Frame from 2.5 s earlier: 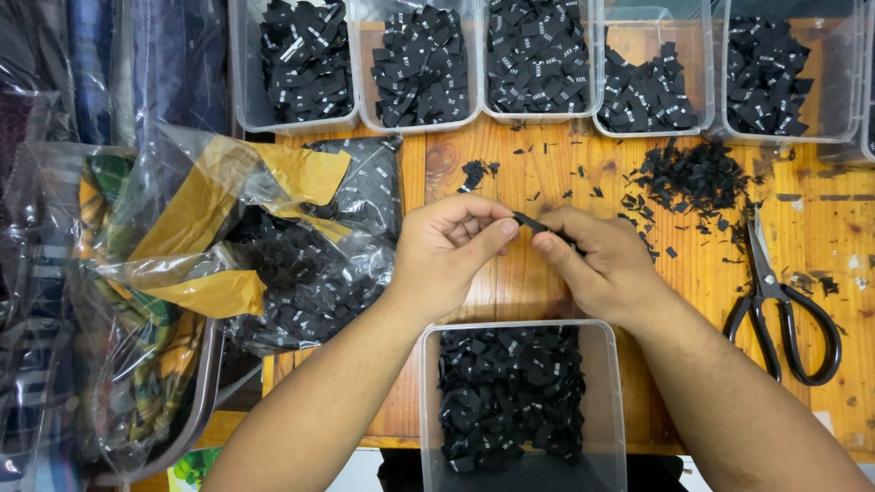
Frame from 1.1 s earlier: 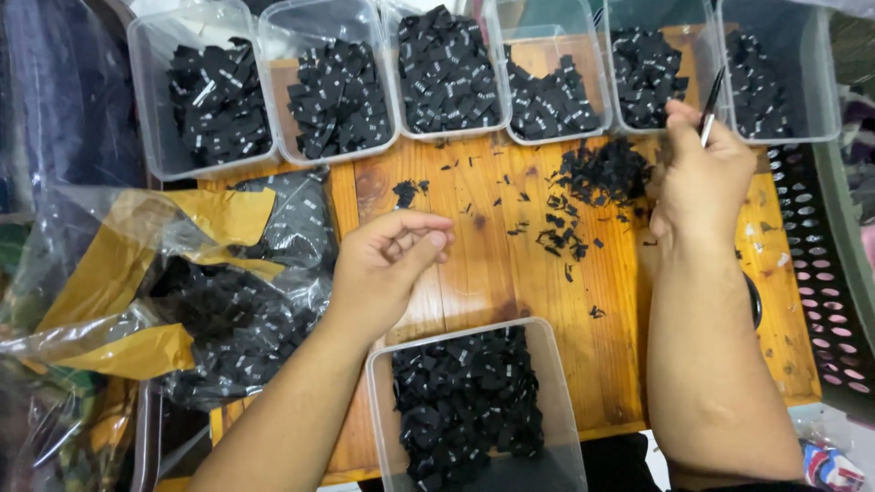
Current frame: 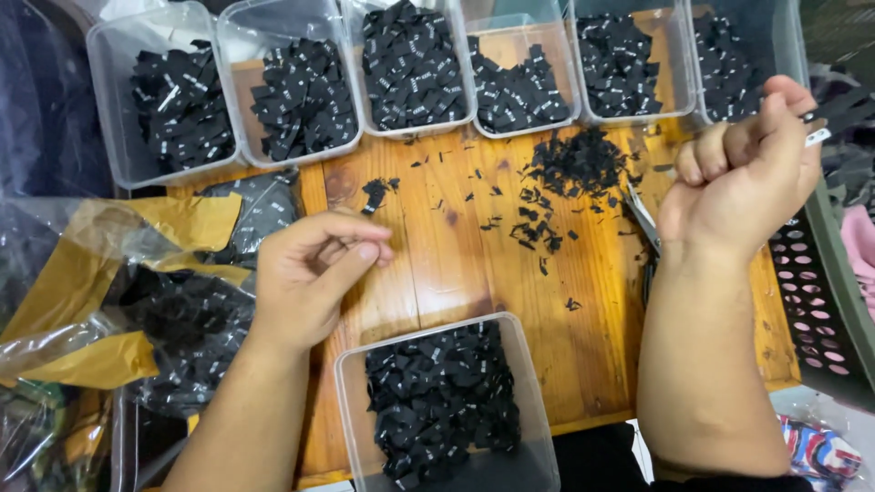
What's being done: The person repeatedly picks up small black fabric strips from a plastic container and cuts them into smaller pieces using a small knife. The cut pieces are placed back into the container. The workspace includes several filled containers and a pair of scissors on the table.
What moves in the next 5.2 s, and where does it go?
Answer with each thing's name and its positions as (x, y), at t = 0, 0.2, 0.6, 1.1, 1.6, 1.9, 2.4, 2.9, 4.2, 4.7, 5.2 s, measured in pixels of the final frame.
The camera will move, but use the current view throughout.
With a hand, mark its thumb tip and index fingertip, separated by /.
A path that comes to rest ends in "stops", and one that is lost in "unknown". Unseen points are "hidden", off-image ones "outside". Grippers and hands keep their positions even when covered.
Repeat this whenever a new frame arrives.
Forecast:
small black thread snips: (812, 127) (840, 126) (672, 89) (615, 97) (651, 72) (663, 56) (651, 37) (552, 243) (547, 258) (531, 235) (526, 250)
clear square plastic container of black labels: (444, 411) (444, 411) (444, 411) (444, 411) (444, 411) (444, 411) (444, 411) (444, 411) (471, 353) (455, 335) (455, 344)
left hand: (377, 249)/(387, 236) (387, 282)/(399, 269) (398, 275)/(407, 259) (397, 279)/(410, 267) (399, 281)/(412, 269) (400, 284)/(413, 270) (410, 291)/(408, 265) (407, 322)/(420, 303) (429, 306)/(425, 303) (441, 300)/(440, 290) (440, 290)/(453, 280)
right hand: (775, 107)/(770, 98) (780, 113)/(786, 105) (642, 109)/(632, 102) (599, 120)/(611, 100) (619, 100)/(619, 111) (625, 92)/(625, 102) (621, 55)/(608, 37) (524, 233)/(497, 247) (511, 256)/(496, 253) (506, 237)/(483, 235) (499, 247)/(476, 244)

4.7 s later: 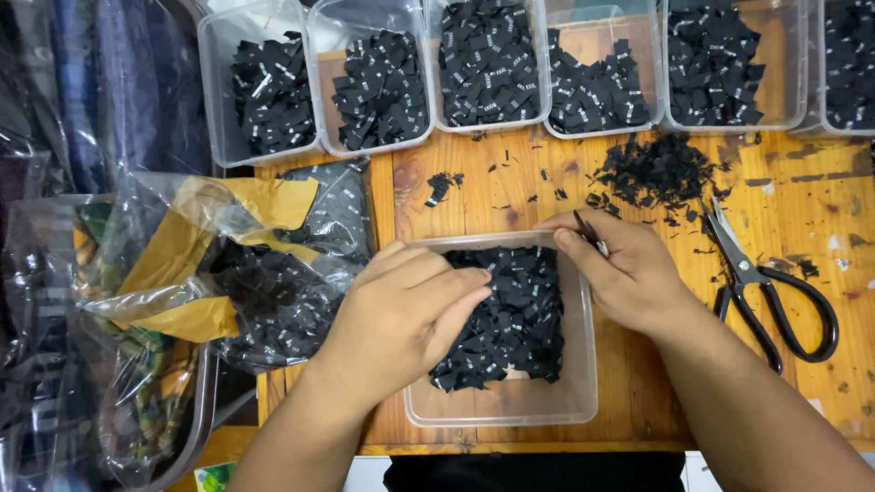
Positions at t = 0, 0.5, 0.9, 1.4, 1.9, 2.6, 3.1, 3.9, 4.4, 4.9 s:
small black thread snips: (591, 235) (584, 250) (584, 250) (601, 260) (618, 260) (615, 255) (604, 260) (614, 287) (612, 236) (589, 273)
clear square plastic container of black labels: (498, 329) (497, 339) (497, 340) (498, 338) (498, 338) (498, 338) (498, 338) (498, 338) (497, 340) (497, 383)
small black fabric label: hidden hidden hidden hidden hidden hidden hidden (550, 304) (538, 251) (514, 218)
left hand: (487, 294)/(487, 283) (487, 282)/(501, 274) (491, 282)/(496, 298) (512, 299)/(532, 308) (493, 311)/(512, 300) (507, 332)/(502, 340) (524, 323)/(518, 328) (545, 315)/(545, 304) (537, 262)/(544, 251) (507, 226)/(515, 208)
right hand: (562, 234)/(538, 230) (554, 244)/(529, 239) (552, 247)/(530, 237) (549, 264)/(537, 241) (564, 266)/(552, 234) (564, 260)/(551, 231) (557, 264)/(541, 238) (558, 301)/(554, 299) (566, 256)/(557, 204) (560, 279)/(541, 276)

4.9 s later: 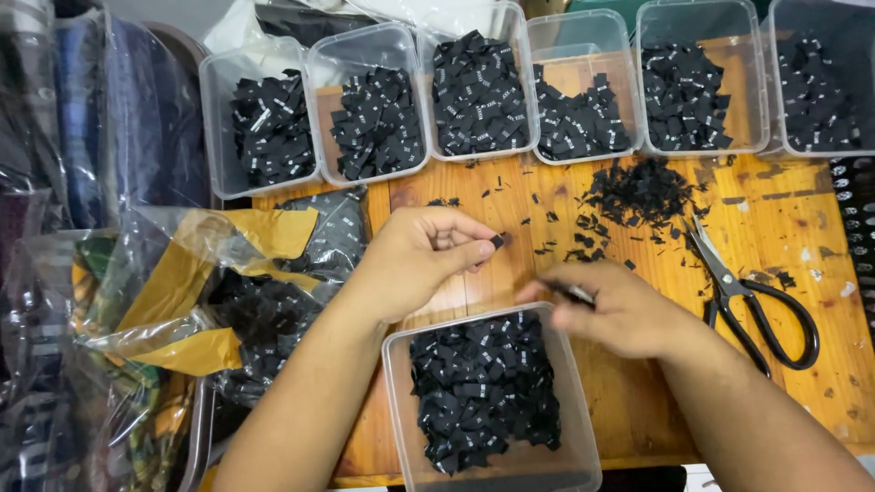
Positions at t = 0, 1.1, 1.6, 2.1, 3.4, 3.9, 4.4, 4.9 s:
small black thread snips: (569, 292) (526, 254) (518, 252) stops
right hand: (542, 299)/(525, 297) (525, 257)/(522, 273) (519, 255)/(522, 274) (515, 256)/(513, 273) (511, 255)/(513, 277) (509, 253)/(516, 280) stops

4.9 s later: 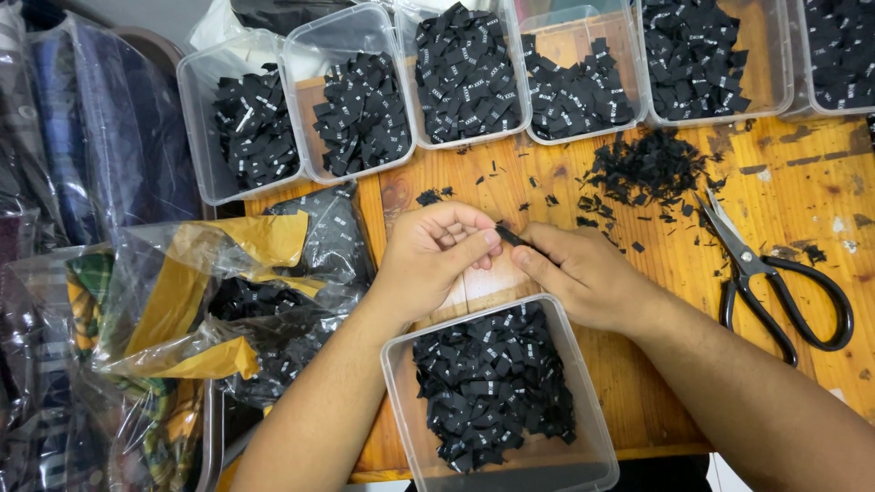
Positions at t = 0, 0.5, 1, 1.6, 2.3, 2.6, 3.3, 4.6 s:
small black thread snips: (524, 243) (523, 239) (534, 217) (581, 210) outside outside outside (594, 270)
clear square plastic container of black labels: (498, 399) (498, 399) (498, 399) (498, 399) (498, 399) (498, 399) (515, 358) (499, 308)
small black fabric label: (500, 230) (501, 228) (496, 231) (530, 215) hidden hidden hidden hidden
left hand: (495, 236)/(496, 229) (497, 235)/(499, 228) (483, 232)/(502, 210) (500, 262)/(517, 198) (461, 256)/(471, 256) (461, 272)/(476, 261) (467, 285)/(477, 262) (440, 349)/(450, 362)
right hand: (522, 246)/(528, 271) (526, 243)/(533, 271) (545, 224)/(531, 258) (545, 230)/(541, 224) (863, 111)/(841, 111) outside outside (583, 277)/(558, 212)

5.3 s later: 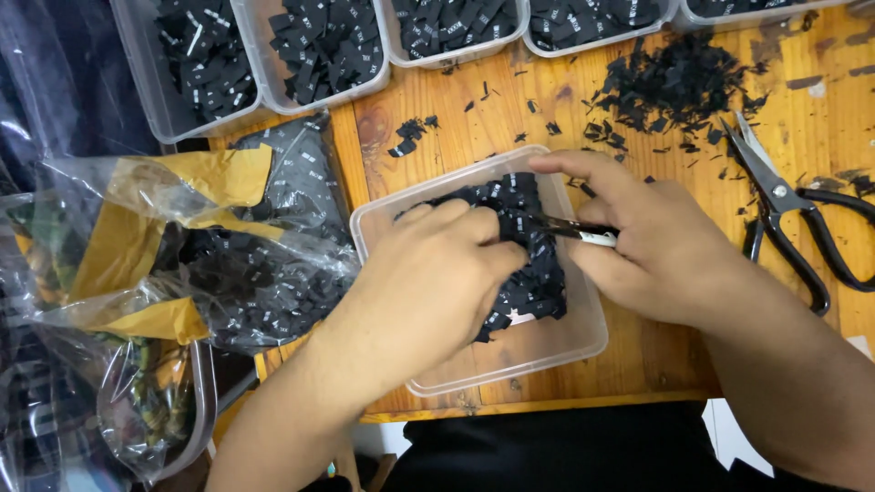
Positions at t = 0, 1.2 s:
small black thread snips: (577, 231) (589, 244)
left hand: (490, 275)/(500, 279) (517, 278)/(511, 245)
right hand: (567, 245)/(534, 164) (537, 263)/(529, 235)

